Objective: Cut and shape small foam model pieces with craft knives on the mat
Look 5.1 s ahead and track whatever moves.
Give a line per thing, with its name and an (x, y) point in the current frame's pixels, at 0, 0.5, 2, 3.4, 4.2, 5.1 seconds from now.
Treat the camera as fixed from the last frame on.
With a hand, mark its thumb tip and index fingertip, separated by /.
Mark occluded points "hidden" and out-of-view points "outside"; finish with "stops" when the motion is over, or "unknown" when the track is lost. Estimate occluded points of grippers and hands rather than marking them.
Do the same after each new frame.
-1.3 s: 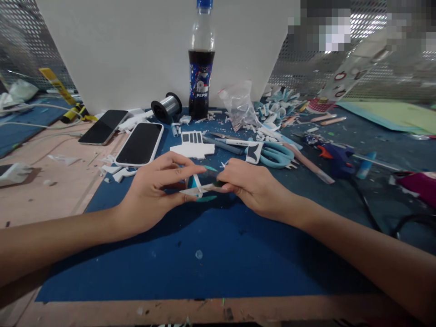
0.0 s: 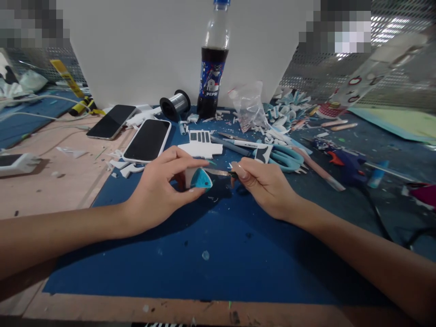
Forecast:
small white and turquoise foam piece: (199, 179) (199, 181) (207, 188) (206, 181) stops
green-handled craft knife: (233, 175) (236, 166) (230, 187) (225, 185) (225, 184) (237, 173)
left hand: (203, 184)/(211, 165) (198, 184)/(208, 165) (210, 200)/(215, 170) stops
right hand: (235, 169)/(237, 186) (229, 177)/(231, 175) (236, 191)/(229, 193) (224, 185)/(223, 189) (225, 183)/(222, 186) (232, 175)/(234, 183)

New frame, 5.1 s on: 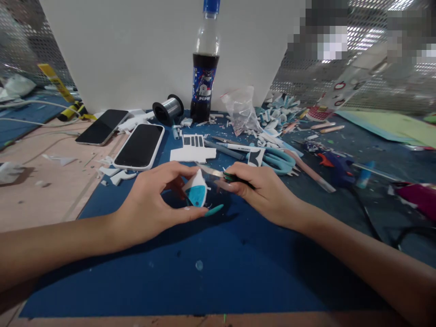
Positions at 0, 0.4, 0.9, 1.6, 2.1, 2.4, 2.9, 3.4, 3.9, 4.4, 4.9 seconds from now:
small white and turquoise foam piece: (196, 190) (199, 198) (199, 199) (206, 196) (213, 192) (212, 191) (220, 189) (213, 197) (210, 191) (204, 187) (203, 184)
green-handled craft knife: (229, 178) (222, 184) (218, 187) (222, 176) (231, 173) (230, 173) (240, 169) (229, 176) (228, 176) (231, 187) (226, 190)
left hand: (205, 207)/(198, 176) (211, 212)/(199, 189) (213, 214)/(192, 198) (204, 204)/(208, 173) (199, 197)/(207, 164) (192, 196)/(206, 166) (190, 164)/(180, 189) (209, 210)/(220, 164) (201, 200)/(213, 173) (202, 203)/(211, 168) (198, 199)/(209, 171)
right hand: (223, 181)/(226, 188) (211, 187)/(224, 201) (212, 189)/(220, 202) (212, 181)/(228, 194) (221, 174)/(236, 191) (222, 176)/(236, 192) (230, 170)/(247, 193) (221, 178)/(235, 196) (219, 179)/(234, 197) (237, 192)/(231, 193) (226, 193)/(225, 194)

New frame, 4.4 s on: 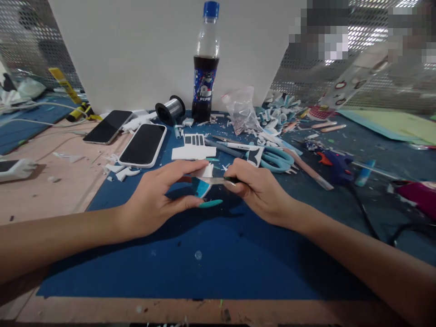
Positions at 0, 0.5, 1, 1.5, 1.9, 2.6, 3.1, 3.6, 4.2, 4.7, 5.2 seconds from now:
small white and turquoise foam piece: (204, 182) (202, 179) (200, 184) (199, 187) (200, 190) (202, 198) (203, 192) (199, 187) (203, 199) (204, 200) (204, 205)
green-handled craft knife: (228, 181) (224, 184) (219, 190) (218, 191) (216, 194) (214, 197) (216, 195) (219, 190) (218, 198) (217, 199) (216, 204)
left hand: (202, 196)/(210, 164) (197, 193)/(208, 167) (195, 195)/(207, 173) (195, 196)/(201, 186) (197, 194)/(205, 185) (199, 198)/(205, 198) (197, 196)/(212, 185) (195, 193)/(207, 178) (200, 201)/(207, 197) (201, 204)/(205, 198) (203, 207)/(209, 203)
right hand: (233, 184)/(229, 188) (224, 187)/(223, 189) (218, 196)/(218, 195) (217, 195)/(213, 195) (215, 195)/(214, 198) (214, 198)/(211, 202) (219, 197)/(223, 201) (221, 196)/(218, 195) (220, 203)/(215, 213) (217, 206)/(213, 209) (216, 205)/(217, 212)

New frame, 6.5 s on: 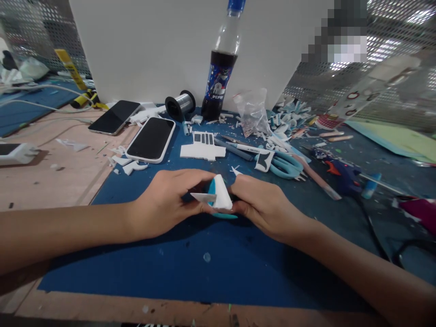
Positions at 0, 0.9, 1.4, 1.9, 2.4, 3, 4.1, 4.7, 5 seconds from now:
small white and turquoise foam piece: (219, 193) (217, 188) (214, 182) (216, 192) (218, 197) (215, 185) (218, 196) (218, 202) (219, 207)
left hand: (214, 198)/(219, 182) (217, 194)/(219, 179) (216, 191)/(219, 175) (213, 195)/(217, 182) (216, 202)/(218, 187) (210, 188)/(218, 186) (210, 189)/(219, 190) (208, 191)/(220, 185) (213, 199)/(218, 197)
right hand: (230, 202)/(233, 209) (232, 201)/(236, 209) (239, 200)/(241, 207) (236, 201)/(234, 206) (233, 203)/(232, 207) (241, 197)/(236, 197) (236, 197)/(230, 197) (240, 199)/(234, 199) (239, 201)/(233, 202)

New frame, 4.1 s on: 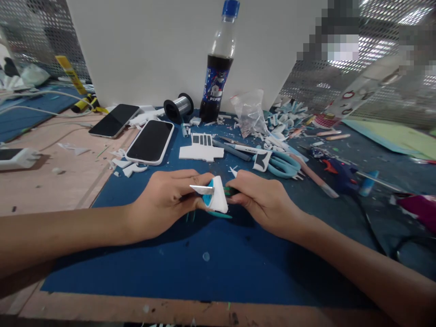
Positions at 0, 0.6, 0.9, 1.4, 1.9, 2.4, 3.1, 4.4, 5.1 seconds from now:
small white and turquoise foam piece: (215, 196) (215, 202) (216, 207) (216, 202) (217, 207) (215, 205) (209, 193) (207, 193) (204, 186)
green-handled craft knife: (228, 191) (232, 194) (230, 195) (232, 190) (231, 194) (240, 174) (234, 183) (233, 183) (230, 178)
left hand: (208, 189)/(217, 189) (205, 191)/(217, 185) (211, 198)/(216, 196) (206, 195)/(216, 188) (211, 198)/(219, 190) (220, 209)/(217, 193) (223, 205)/(215, 176) (215, 205)/(199, 186) (210, 192)/(211, 176)
right hand: (233, 196)/(228, 197) (236, 198)/(231, 199) (235, 200)/(231, 201) (240, 197)/(233, 198) (239, 200)/(232, 200) (241, 175)/(236, 191) (220, 207)/(217, 203) (221, 195)/(211, 195) (225, 188)/(224, 188)

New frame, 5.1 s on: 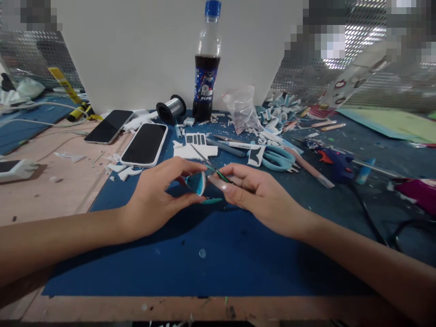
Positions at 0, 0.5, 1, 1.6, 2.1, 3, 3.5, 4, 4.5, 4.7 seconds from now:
small white and turquoise foam piece: (196, 183) (198, 177) (198, 179) (202, 182) (201, 182) (201, 181) (203, 186) (202, 182) (202, 184) (204, 187)
green-handled craft knife: (219, 174) (221, 176) (221, 178) (219, 182) (218, 183) (216, 186) (214, 190) (215, 188) (213, 190) (213, 193)
left hand: (203, 190)/(202, 173) (201, 190)/(202, 165) (205, 191)/(207, 169) (204, 194)/(212, 173) (203, 196)/(211, 172) (205, 194)/(206, 174) (206, 197)/(211, 179) (206, 193)/(207, 174) (207, 194)/(210, 177) (208, 197)/(211, 180)
right hand: (214, 184)/(215, 184) (222, 174)/(228, 199) (222, 178)/(229, 202) (220, 179)/(228, 204) (220, 182)/(227, 207) (217, 184)/(227, 211) (213, 188)/(225, 213) (214, 186)/(225, 212) (213, 187)/(222, 212) (211, 188)/(222, 216)

